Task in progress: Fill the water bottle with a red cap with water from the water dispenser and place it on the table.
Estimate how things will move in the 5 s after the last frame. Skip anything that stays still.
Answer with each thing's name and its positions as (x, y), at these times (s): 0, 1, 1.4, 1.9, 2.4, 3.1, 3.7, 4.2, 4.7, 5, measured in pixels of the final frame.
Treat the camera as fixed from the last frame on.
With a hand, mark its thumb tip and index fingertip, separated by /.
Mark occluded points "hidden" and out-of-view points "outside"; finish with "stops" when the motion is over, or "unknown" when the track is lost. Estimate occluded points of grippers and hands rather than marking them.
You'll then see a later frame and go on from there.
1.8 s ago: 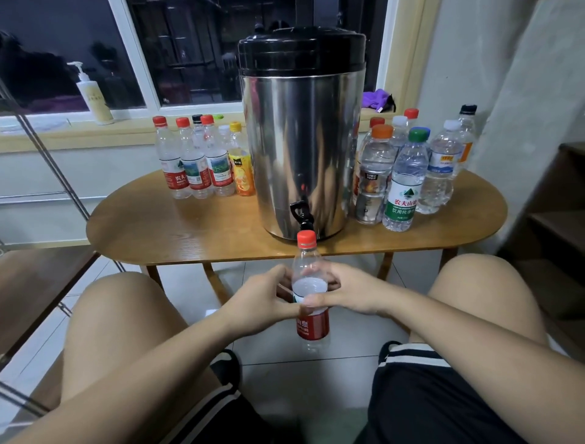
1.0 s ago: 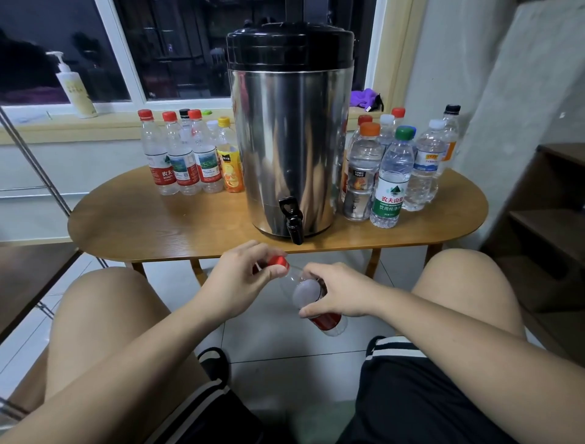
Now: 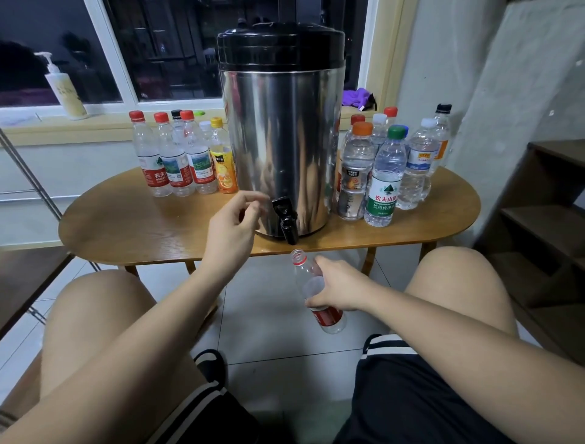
clear water bottle with red label: (318, 293) (303, 292) stops
red bottle cap: (273, 252) (270, 216) (270, 219) (269, 220) (269, 225) stops
left hand: (255, 202)/(269, 200) (279, 211)/(281, 208) (278, 215)/(281, 211) (279, 215)/(283, 213) (279, 220)/(281, 219) stops
right hand: (304, 305)/(316, 278) (287, 301)/(304, 273) (287, 304)/(304, 276) stops

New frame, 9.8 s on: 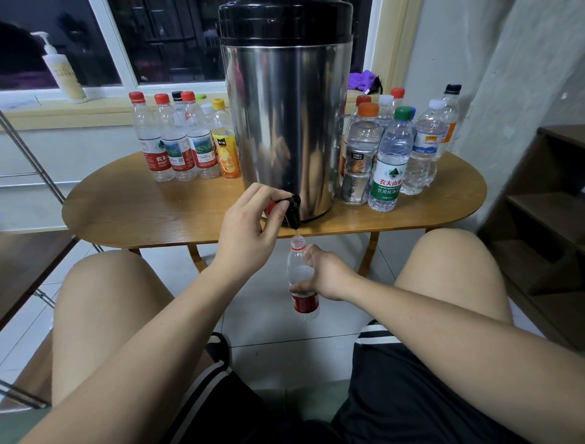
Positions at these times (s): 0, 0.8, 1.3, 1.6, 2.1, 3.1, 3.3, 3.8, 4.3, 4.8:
red bottle cap: (270, 208) (270, 208) (270, 208) (270, 207) (270, 208) (270, 208) (269, 208) (270, 208) (270, 208) (270, 184)
black dispenser tap lever: (290, 200) (290, 200) (290, 199) (290, 199) (290, 199) (290, 200) (289, 200) (290, 200) (290, 200) (288, 187)
left hand: (284, 203)/(287, 200) (284, 203)/(287, 200) (284, 203)/(287, 199) (282, 204)/(287, 200) (284, 204)/(287, 200) (283, 204)/(287, 200) (282, 203)/(287, 200) (282, 204)/(287, 200) (282, 203)/(287, 199) (284, 180)/(290, 178)

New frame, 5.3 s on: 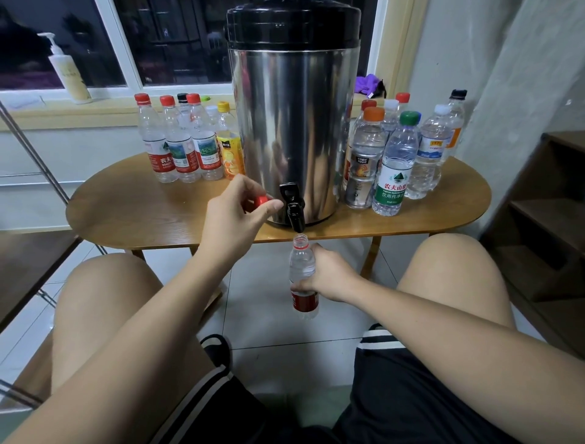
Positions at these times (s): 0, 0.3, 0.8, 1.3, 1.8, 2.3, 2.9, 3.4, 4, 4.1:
clear water bottle with red label: (303, 277) (302, 282) (296, 290) (297, 295) (296, 292) (300, 290) (300, 289) (300, 291) (332, 280) (348, 260)
red bottle cap: (261, 201) (276, 242) (286, 251) (283, 259) (280, 255) (283, 257) (282, 256) (286, 254) (321, 237) (348, 211)
left hand: (278, 202)/(260, 199) (292, 254)/(283, 239) (305, 265)/(293, 249) (298, 266)/(293, 254) (301, 258)/(276, 254) (298, 263)/(287, 253) (302, 258)/(272, 265) (297, 262)/(290, 254) (310, 250)/(312, 234) (306, 245)/(307, 238)
right hand: (288, 288)/(303, 259) (288, 294)/(300, 262) (284, 307)/(293, 274) (284, 313)/(290, 276) (283, 309)/(288, 268) (289, 307)/(298, 274) (287, 302)/(295, 265) (285, 305)/(299, 276) (319, 293)/(327, 261) (335, 269)/(342, 239)

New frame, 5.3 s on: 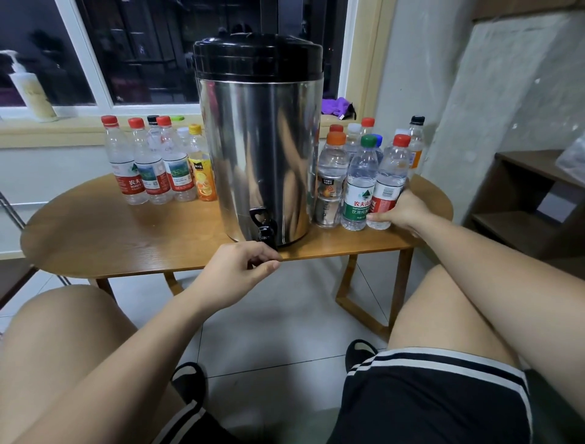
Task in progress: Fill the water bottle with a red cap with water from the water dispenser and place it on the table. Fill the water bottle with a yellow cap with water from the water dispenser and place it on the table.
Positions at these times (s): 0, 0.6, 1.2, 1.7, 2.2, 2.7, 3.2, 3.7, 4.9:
bottle with yellow-orange label: (202, 166) (202, 166) (202, 166) (202, 166) (200, 163) (180, 199) (182, 239) (248, 302) (273, 294)
yellow bottle cap: (195, 129) (195, 129) (195, 129) (195, 129) (188, 129) (149, 161) (131, 225) (210, 259) (232, 268)
left hand: (275, 262)/(278, 260) (254, 255)/(256, 252) (205, 223)/(200, 216) (197, 160)/(187, 142) (196, 137)/(188, 126) (165, 166)/(155, 158) (160, 223)/(151, 224) (230, 264)/(225, 257) (249, 271)/(246, 265)
right hand: (363, 222)/(382, 198) (345, 233)/(371, 199) (263, 298)/(278, 264) (257, 307)/(265, 285) (256, 305)/(263, 283) (253, 298)/(259, 280) (253, 306)/(257, 279) (251, 315)/(249, 276) (263, 315)/(265, 284)

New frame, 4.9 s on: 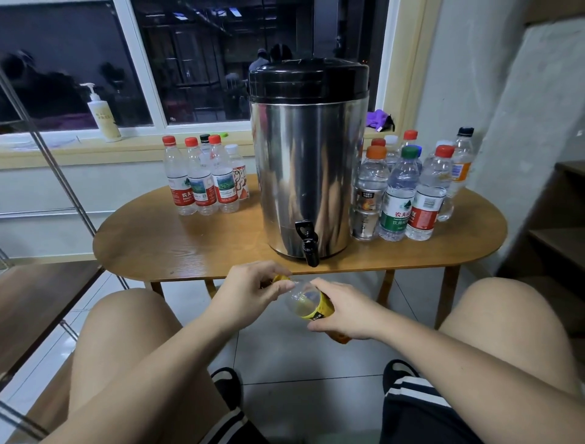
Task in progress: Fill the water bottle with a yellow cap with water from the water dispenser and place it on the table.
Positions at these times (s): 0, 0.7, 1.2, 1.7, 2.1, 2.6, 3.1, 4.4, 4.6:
bottle with yellow-orange label: (315, 307) (323, 311) (327, 309) (325, 308) (323, 311) stops
yellow bottle cap: (280, 279) hidden hidden hidden hidden (285, 251) stops
left hand: (293, 282)/(290, 276) (281, 257)/(280, 261) (294, 217)/(302, 212) (300, 229)/(301, 229) (300, 238)/(300, 238) (300, 243)/(300, 243) stops
right hand: (305, 327)/(307, 295) (315, 328)/(322, 295) (318, 325)/(325, 293) (313, 325)/(322, 291) (313, 329)/(322, 293) stops

